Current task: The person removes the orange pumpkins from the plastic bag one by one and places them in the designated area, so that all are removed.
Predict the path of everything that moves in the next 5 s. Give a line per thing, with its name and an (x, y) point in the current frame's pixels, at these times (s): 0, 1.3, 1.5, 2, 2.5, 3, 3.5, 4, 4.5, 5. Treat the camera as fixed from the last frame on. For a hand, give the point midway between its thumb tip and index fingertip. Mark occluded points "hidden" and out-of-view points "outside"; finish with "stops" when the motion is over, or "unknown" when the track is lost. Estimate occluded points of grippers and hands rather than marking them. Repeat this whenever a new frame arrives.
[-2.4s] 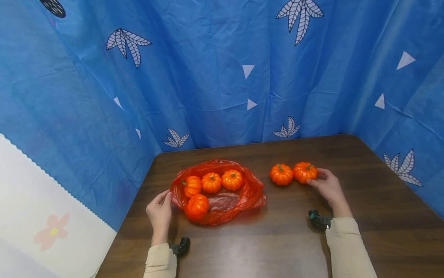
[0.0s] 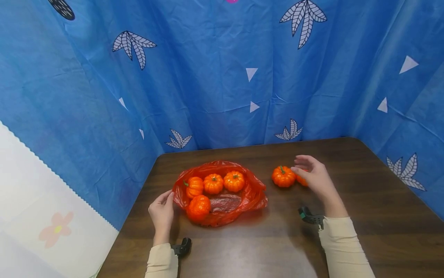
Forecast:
right hand: (295, 161) (274, 170) (270, 172) (262, 177) (255, 179) (249, 179) (242, 177) (240, 175) stops

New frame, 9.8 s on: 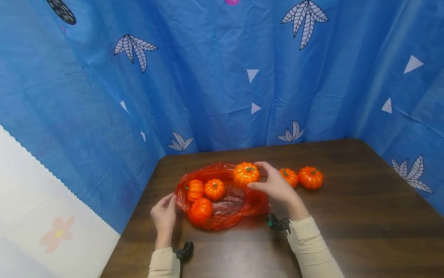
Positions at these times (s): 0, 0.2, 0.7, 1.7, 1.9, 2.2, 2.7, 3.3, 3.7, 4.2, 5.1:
small orange pumpkin: (246, 175) (249, 173) (259, 168) (283, 161) (288, 160) (295, 158) (305, 157) (311, 157) (319, 157) (324, 160) (335, 163)
right hand: (250, 175) (253, 173) (264, 168) (291, 159) (295, 159) (303, 156) (314, 155) (321, 156) (330, 157) (335, 160) (346, 164)

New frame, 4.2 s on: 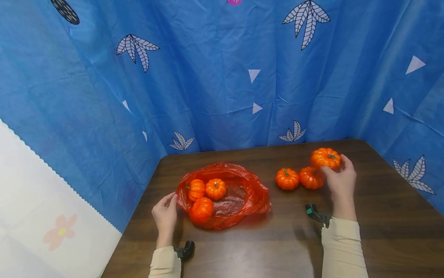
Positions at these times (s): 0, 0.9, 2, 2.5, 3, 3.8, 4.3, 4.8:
small orange pumpkin: (325, 160) (336, 163) (338, 173) (337, 174) stops
right hand: (337, 160) (347, 164) (348, 174) (346, 176) (343, 177) (345, 177) (349, 172) (328, 159)

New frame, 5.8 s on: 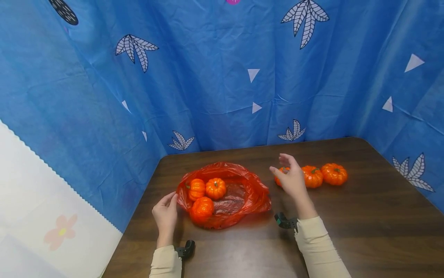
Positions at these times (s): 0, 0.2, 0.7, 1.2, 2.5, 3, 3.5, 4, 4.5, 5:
right hand: (277, 161) (271, 163) (260, 169) (242, 172) (220, 176) (219, 181) (217, 186) stops

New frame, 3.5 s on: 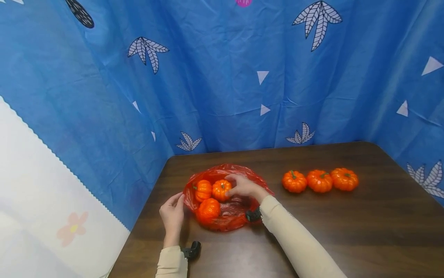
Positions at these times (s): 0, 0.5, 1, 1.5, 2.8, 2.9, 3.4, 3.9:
right hand: (223, 188) (224, 189) (224, 191) (225, 190) (230, 185) (230, 185) (231, 187) (232, 192)

